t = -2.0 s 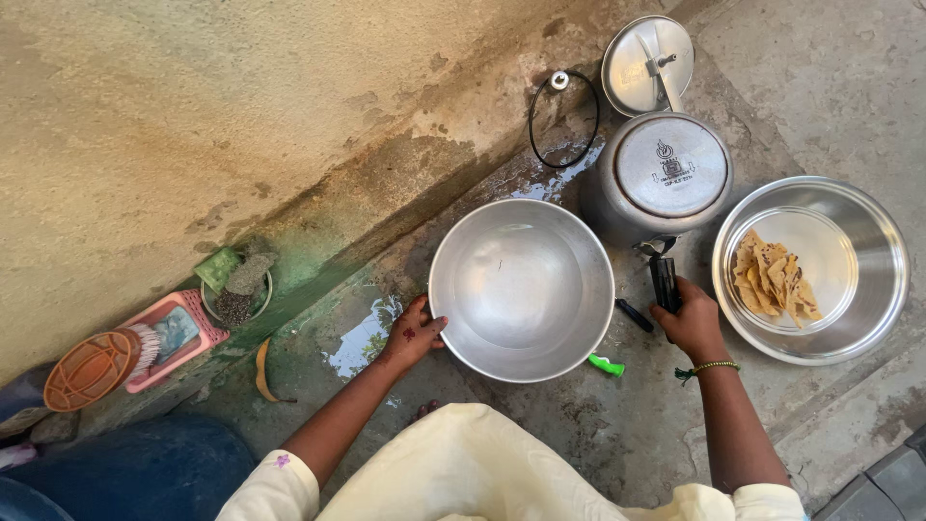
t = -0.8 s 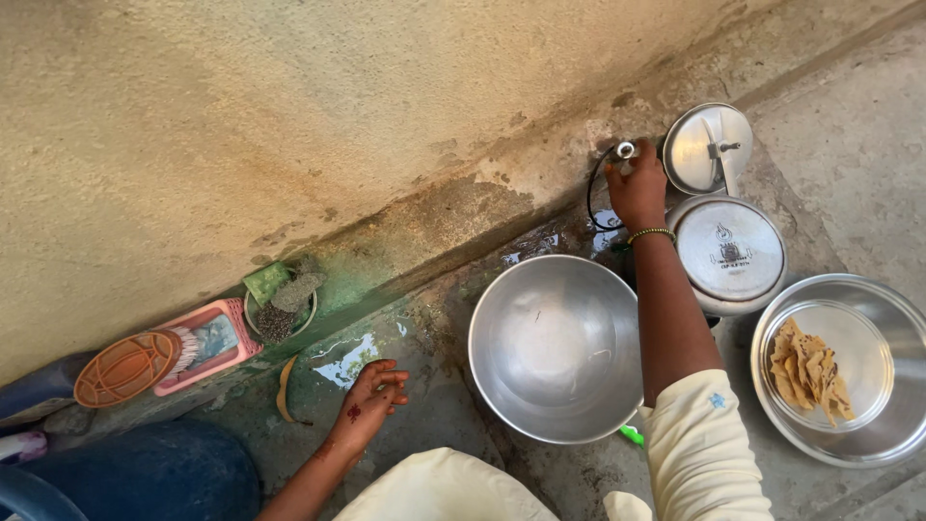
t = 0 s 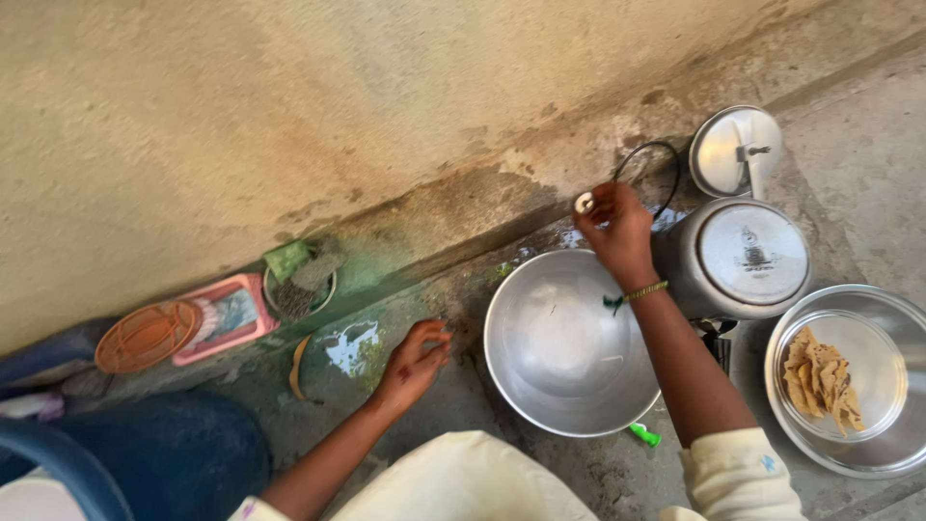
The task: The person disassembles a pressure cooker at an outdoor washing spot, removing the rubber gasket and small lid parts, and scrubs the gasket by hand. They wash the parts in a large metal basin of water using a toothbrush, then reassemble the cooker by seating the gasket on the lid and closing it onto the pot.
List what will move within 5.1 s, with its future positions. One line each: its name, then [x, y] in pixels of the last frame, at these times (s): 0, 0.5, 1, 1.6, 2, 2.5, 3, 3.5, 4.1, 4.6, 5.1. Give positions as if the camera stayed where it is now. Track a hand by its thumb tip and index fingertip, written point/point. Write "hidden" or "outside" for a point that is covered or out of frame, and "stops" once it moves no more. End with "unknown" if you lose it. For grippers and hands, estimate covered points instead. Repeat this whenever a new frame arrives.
small steel pressure cooker whistle weight: [584, 204] [474, 350] [481, 383] [486, 367] [483, 360] [486, 369] [491, 372] [488, 378] [492, 386] [494, 387] [503, 387]
left hand: [447, 348]/[445, 320] [478, 363]/[481, 327] [486, 393]/[491, 363] [491, 379]/[493, 357] [489, 370]/[484, 338] [492, 368]/[494, 343] [497, 380]/[496, 349] [495, 385]/[493, 354] [497, 395]/[499, 366] [505, 410]/[509, 365] [495, 385]/[508, 364]
right hand: [576, 213]/[596, 193] [478, 368]/[483, 334] [494, 390]/[502, 374] [559, 333]/[568, 326] [585, 322]/[574, 332] [500, 382]/[493, 358] [500, 382]/[504, 360] [497, 390]/[498, 369] [512, 391]/[500, 379] [509, 390]/[513, 378] [510, 395]/[521, 377]

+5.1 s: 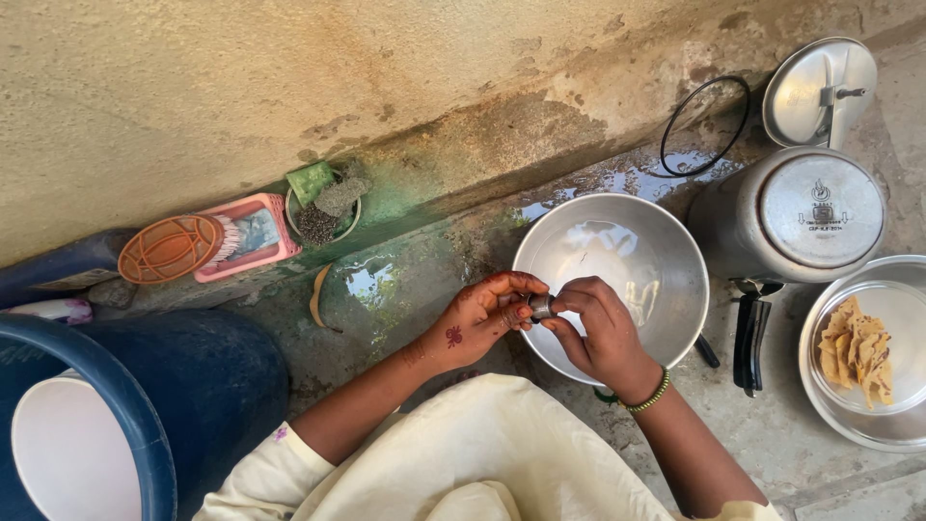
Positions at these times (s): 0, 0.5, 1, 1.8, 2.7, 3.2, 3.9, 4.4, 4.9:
small steel pressure cooker whistle weight: [541, 307] [541, 296] [538, 303] [539, 313] [526, 303] [528, 306] [519, 313] [524, 311] [487, 287]
left hand: [527, 311]/[542, 291] [532, 315]/[543, 279] [529, 316]/[540, 288] [522, 326]/[538, 297] [517, 307]/[527, 291] [511, 322]/[525, 288] [510, 299]/[526, 305] [523, 329]/[536, 300] [498, 303]/[498, 278]
right hand: [543, 321]/[558, 301] [544, 314]/[561, 298] [537, 319]/[554, 296] [553, 303]/[555, 304] [523, 314]/[544, 299] [539, 295]/[537, 296] [518, 326]/[529, 303] [562, 286]/[565, 283] [613, 269]/[601, 272]

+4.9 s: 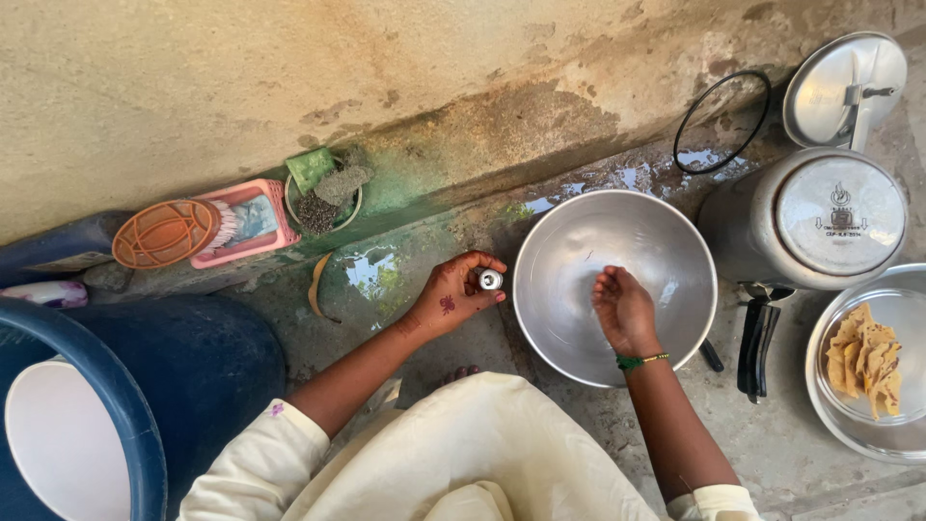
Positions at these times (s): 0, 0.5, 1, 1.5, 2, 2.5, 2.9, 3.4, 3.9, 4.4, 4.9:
small steel pressure cooker whistle weight: [491, 279] [490, 259] [487, 259] [497, 257] [506, 268] [511, 276] [509, 281] [510, 282] [509, 288] [511, 300] [510, 300]
left hand: [501, 296]/[502, 271] [497, 276]/[502, 249] [495, 274]/[497, 246] [497, 269]/[495, 237] [509, 281]/[497, 245] [515, 293]/[509, 250] [507, 295]/[505, 242] [512, 295]/[488, 247] [522, 295]/[495, 247] [518, 309]/[503, 256] [525, 300]/[508, 259]
right hand: [619, 266]/[607, 269] [573, 273]/[568, 260] [589, 264]/[576, 268] [504, 300]/[504, 256] [516, 299]/[515, 270] [515, 299]/[517, 271] [515, 303]/[509, 263] [517, 300]/[527, 291] [530, 302]/[521, 296] [531, 312]/[524, 315] [528, 320]/[510, 305]

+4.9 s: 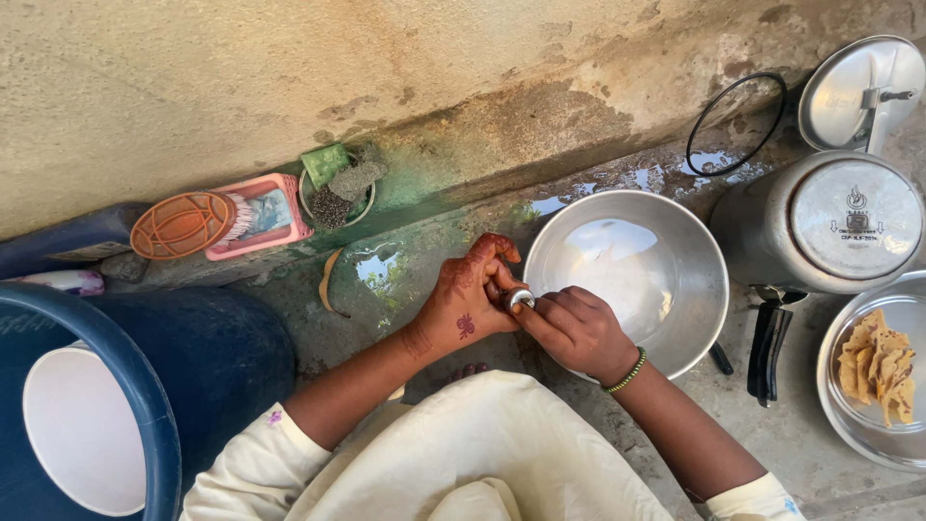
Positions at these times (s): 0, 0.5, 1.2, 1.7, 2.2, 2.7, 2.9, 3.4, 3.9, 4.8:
small steel pressure cooker whistle weight: [519, 300] [506, 286] [512, 277] [513, 255] [500, 254] [505, 261] [512, 268] [526, 288] [543, 294] [531, 281]
left hand: [534, 300]/[518, 259] [508, 299]/[501, 258] [520, 294]/[515, 266] [510, 257]/[518, 251] [500, 236]/[510, 255] [515, 269]/[516, 262] [526, 287]/[523, 269] [525, 302]/[529, 265] [535, 287]/[534, 291] [526, 293]/[525, 276]
right hand: [536, 321]/[519, 304] [527, 307]/[522, 266] [621, 293]/[623, 284] [547, 285]/[533, 276] [624, 285]/[632, 278] [521, 307]/[510, 285] [537, 297]/[534, 275] [537, 303]/[541, 282] [552, 299]/[559, 298] [589, 288]/[608, 268]

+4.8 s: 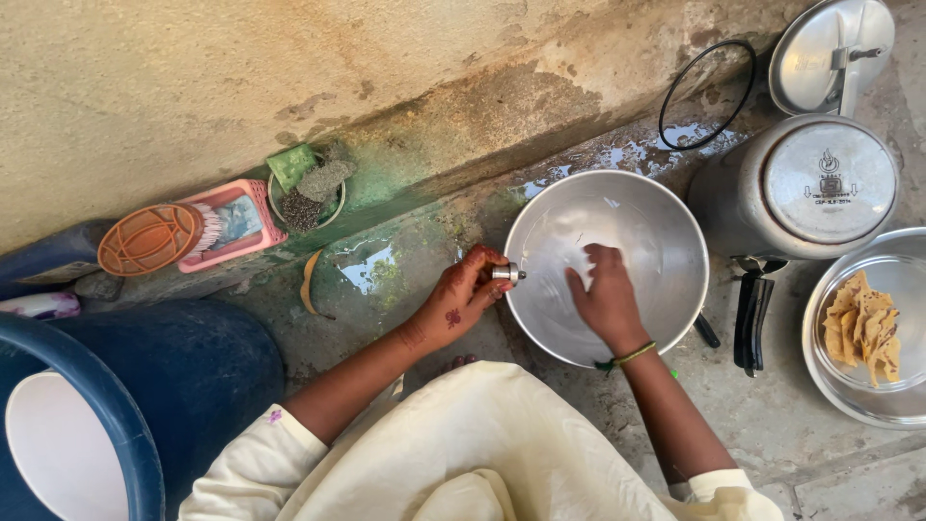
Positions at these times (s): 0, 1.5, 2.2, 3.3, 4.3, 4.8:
small steel pressure cooker whistle weight: [506, 272] [712, 103] [701, 38] [685, 45] stops
black rubber gasket ring: [708, 95] [708, 95] [708, 95] [616, 201] [487, 261] [484, 273]
left hand: [505, 284]/[502, 266] [438, 280]/[442, 265] [417, 278]/[420, 266] [449, 247]/[452, 223] [462, 265]/[471, 258] [463, 260]/[473, 256]
right hand: [571, 273]/[588, 251] [699, 107]/[713, 86] [691, 48]/[711, 18] [641, 203]/[636, 199] [499, 262]/[501, 259] [507, 253]/[506, 250]

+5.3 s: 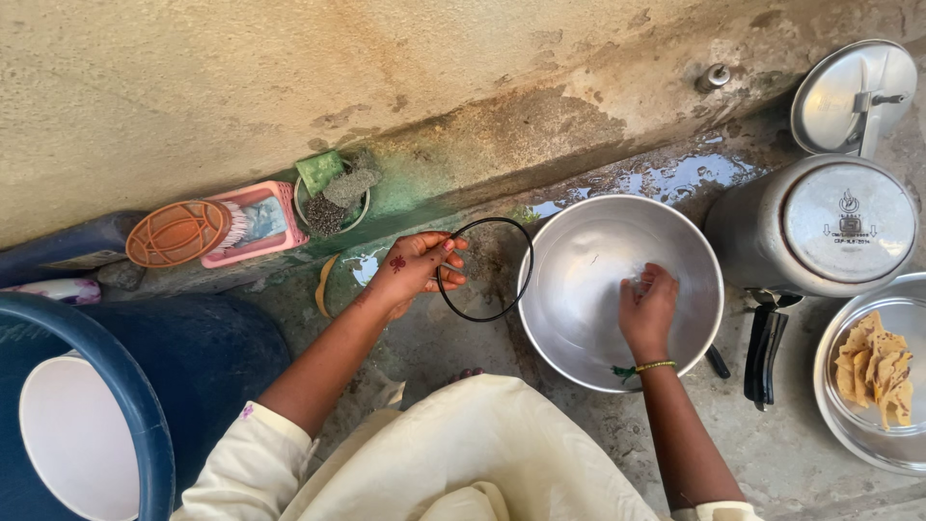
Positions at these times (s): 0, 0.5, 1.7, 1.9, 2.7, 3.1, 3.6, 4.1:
black rubber gasket ring: [485, 269] [515, 272] [611, 281] [610, 279] [611, 282] [609, 271] [559, 257] [531, 256]
left hand: [450, 242]/[463, 249] [480, 255]/[489, 239] [566, 266]/[585, 239] [570, 268]/[586, 242] [599, 238]/[596, 237] [607, 247]/[606, 247] [502, 224]/[512, 207] [492, 234]/[488, 230]
right hand: [628, 281]/[648, 267] [502, 268]/[478, 243] [654, 284]/[658, 275] [647, 281]/[652, 270] [639, 261]/[641, 256] [636, 246]/[638, 239] [616, 242]/[614, 244] [565, 230]/[565, 223]

